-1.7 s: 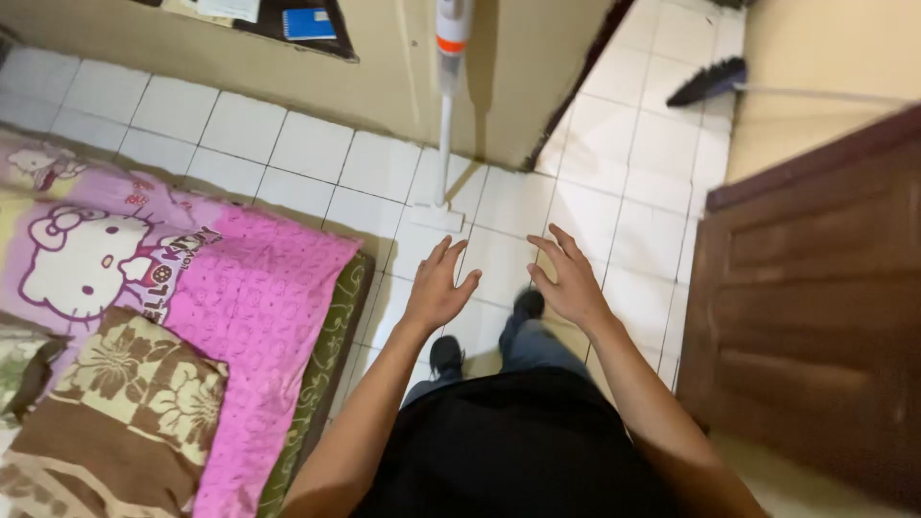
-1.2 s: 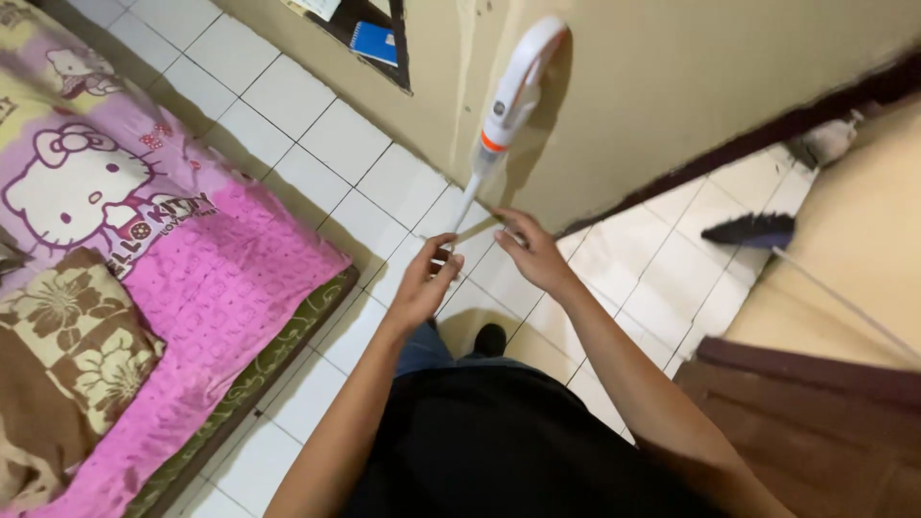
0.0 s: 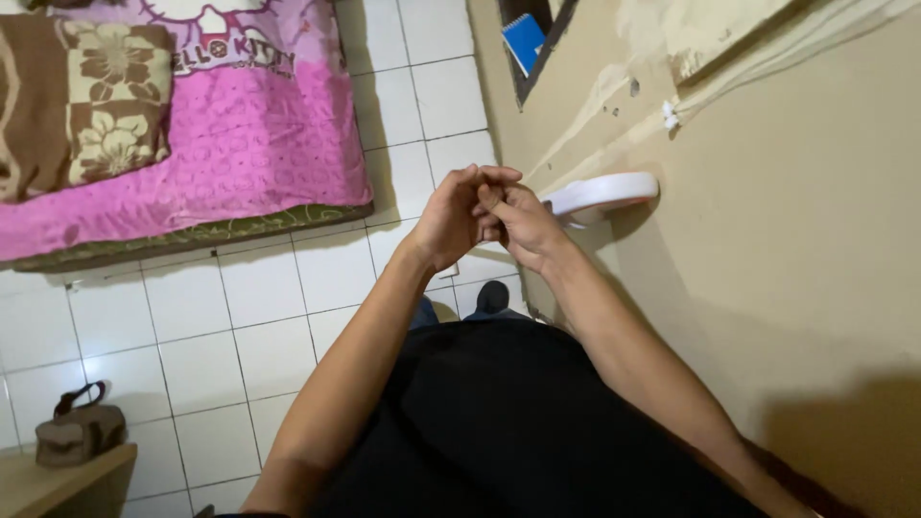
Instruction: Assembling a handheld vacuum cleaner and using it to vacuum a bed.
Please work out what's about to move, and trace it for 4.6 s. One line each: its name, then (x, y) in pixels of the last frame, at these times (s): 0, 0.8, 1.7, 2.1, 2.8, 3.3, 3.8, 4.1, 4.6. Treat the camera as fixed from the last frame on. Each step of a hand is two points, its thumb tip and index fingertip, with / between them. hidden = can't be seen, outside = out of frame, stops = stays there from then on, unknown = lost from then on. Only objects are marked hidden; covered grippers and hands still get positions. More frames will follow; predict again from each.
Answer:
white and orange handheld vacuum body: (558, 203) (558, 203) (558, 203) (558, 203) (519, 223) (436, 231) (296, 230) (253, 208) (209, 127)
white vacuum floor head with tube: (449, 269) (449, 269) (449, 269) (449, 269) (440, 250) (299, 287) (46, 358) outside outside
left hand: (473, 166)/(516, 178) (375, 135)/(475, 113) (467, 190)/(454, 242) (394, 208)/(414, 203) (389, 252)/(404, 250) (341, 291)/(349, 292) (192, 284)/(226, 278) (146, 254)/(173, 250) (72, 183)/(102, 179)
right hand: (484, 187)/(479, 202) (502, 181)/(399, 156) (492, 136)/(416, 121) (467, 248)/(473, 216) (531, 222)/(530, 210) (447, 254)/(419, 218) (293, 252)/(254, 226) (251, 226)/(211, 201) (85, 201)/(77, 177)

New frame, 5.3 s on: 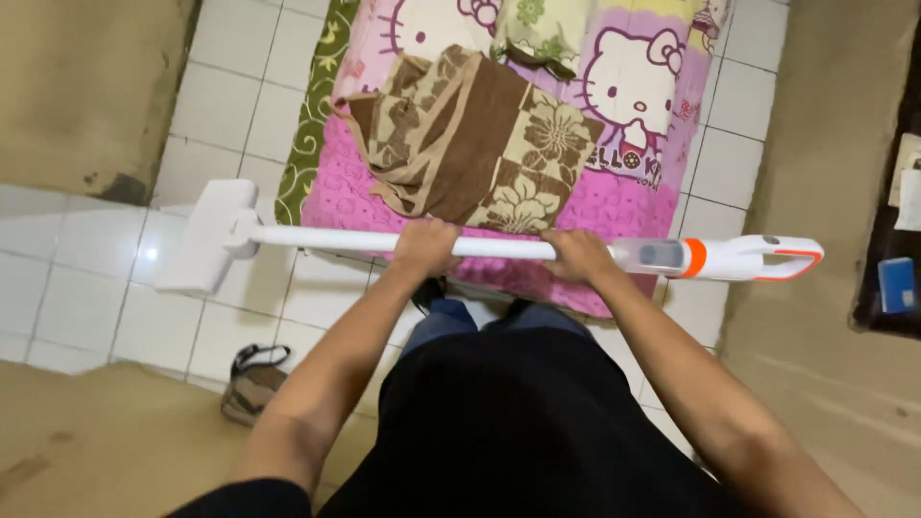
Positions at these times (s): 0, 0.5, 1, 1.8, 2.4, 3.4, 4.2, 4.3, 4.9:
white and orange handheld vacuum body: (676, 258) (681, 245) (612, 250) (598, 225) (587, 218) (572, 193) (565, 201) (575, 200) (585, 179)
white vacuum floor head with tube: (273, 235) (302, 186) (329, 153) (269, 159) (240, 151) (217, 175) (209, 152) (202, 149) (197, 152)
left hand: (456, 257)/(450, 244) (435, 218)/(434, 213) (467, 202)/(466, 205) (415, 202)/(415, 196) (400, 185)/(398, 188) (376, 193)/(378, 193) (361, 187)/(362, 185) (355, 187)/(356, 181) (356, 179)/(356, 178)
right hand: (542, 267)/(541, 242) (502, 236)/(502, 232) (472, 223)/(481, 211) (449, 213)/(453, 199) (429, 211)/(431, 202) (423, 207)/(427, 197) (414, 201)/(415, 193) stops

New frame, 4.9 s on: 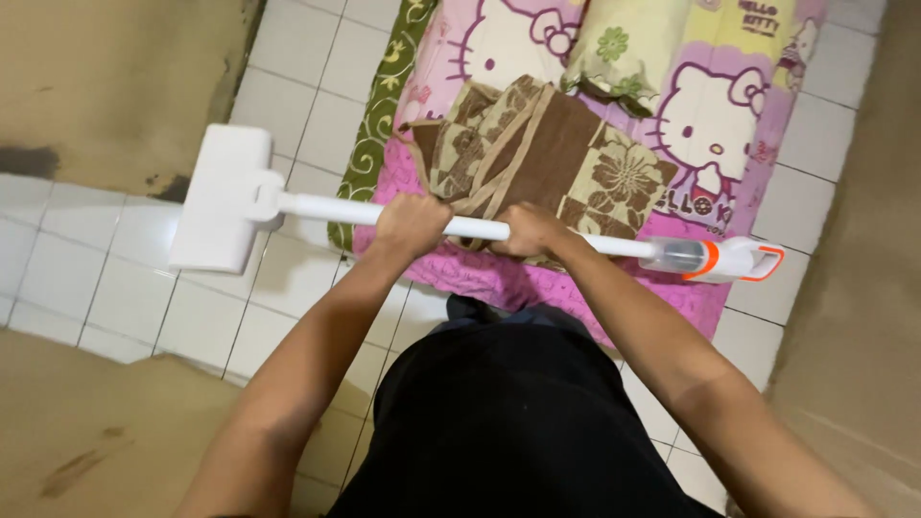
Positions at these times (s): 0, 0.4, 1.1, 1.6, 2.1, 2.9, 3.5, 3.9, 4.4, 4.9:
white and orange handheld vacuum body: (691, 258) (688, 257) (713, 283) (677, 262) (638, 287) stops
white vacuum floor head with tube: (294, 204) (286, 207) (219, 223) (299, 286) (356, 298) (470, 429) outside outside outside outside
left hand: (437, 227)/(437, 225) (432, 245)/(434, 234) (348, 185)/(338, 177) (431, 254)/(409, 246) (451, 286)/(446, 276) outside outside outside outside outside
right hand: (497, 250)/(495, 239) (493, 242)/(496, 232) (561, 222)/(568, 217) (522, 214)/(531, 193) (483, 284)/(485, 279) (513, 402)/(507, 395) outside outside outside outside

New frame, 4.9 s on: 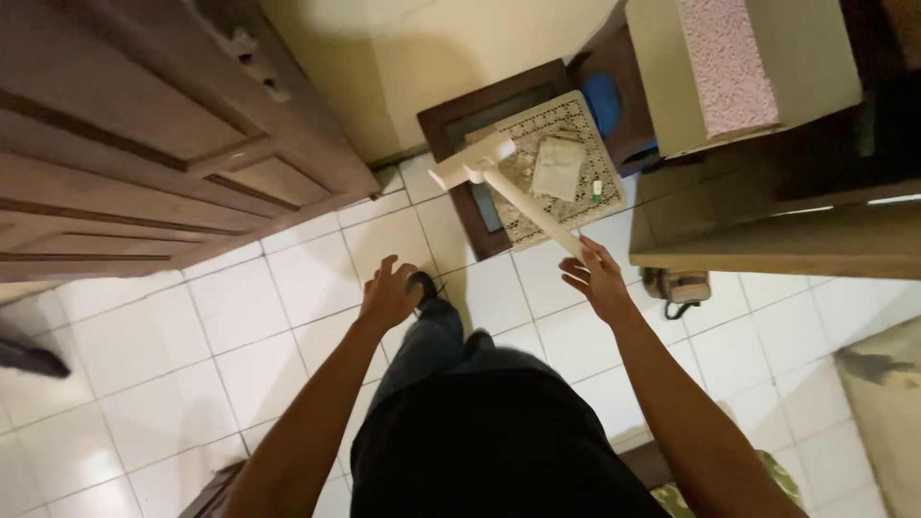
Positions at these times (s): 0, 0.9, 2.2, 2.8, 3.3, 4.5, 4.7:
white vacuum floor head with tube: (497, 180) (501, 154) (518, 155) (518, 155) (518, 155) hidden hidden
left hand: (423, 287)/(416, 268) (516, 236)/(502, 225) (554, 252)/(552, 236) (628, 381)/(644, 353) outside outside outside
right hand: (594, 248)/(585, 239) (607, 168)/(605, 165) (606, 243)/(599, 236) (705, 445)/(704, 431) outside outside outside

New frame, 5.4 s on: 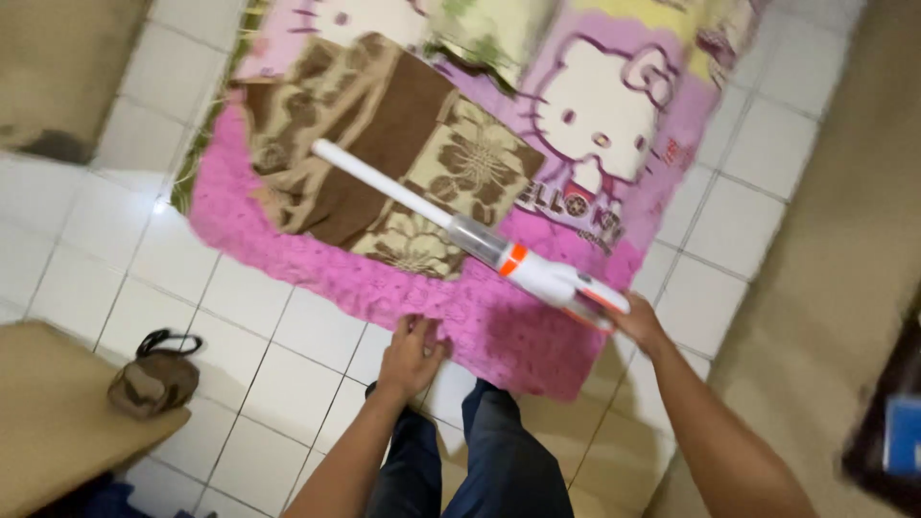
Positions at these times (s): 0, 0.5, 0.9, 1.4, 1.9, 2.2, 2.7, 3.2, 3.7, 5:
white and orange handheld vacuum body: (501, 253) (388, 240) (242, 193) (134, 108) (86, 9) outside outside outside outside outside
left hand: (442, 342)/(433, 314) (329, 381)/(324, 353) (136, 412)/(140, 385) outside outside outside outside outside outside outside
right hand: (600, 308)/(603, 305) (504, 352)/(504, 356) (265, 301)/(276, 299) (117, 210)/(133, 215) (42, 103)/(60, 116) (25, 54)/(47, 63) outside outside outside outside

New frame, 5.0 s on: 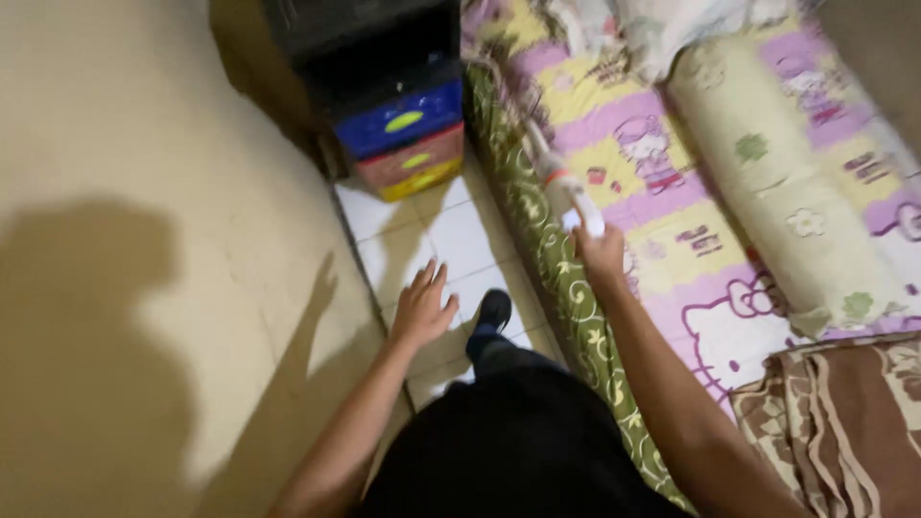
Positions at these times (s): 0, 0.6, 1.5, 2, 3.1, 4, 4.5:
white and orange handheld vacuum body: (554, 173) (530, 67) (496, 10) (554, 6) (588, 65) (683, 142) (699, 127)
left hand: (456, 305)/(441, 272) (459, 187)/(448, 151) (452, 88)/(460, 54) (482, 91)/(493, 60) (482, 120)/(489, 84) (523, 144)/(529, 105) (565, 122)/(582, 82)
right hand: (577, 238)/(577, 239) (546, 133)/(545, 137) (506, 69)/(506, 88) (543, 81)/(547, 89) (562, 133)/(561, 142) (659, 197)/(652, 206) (678, 182)/(669, 191)

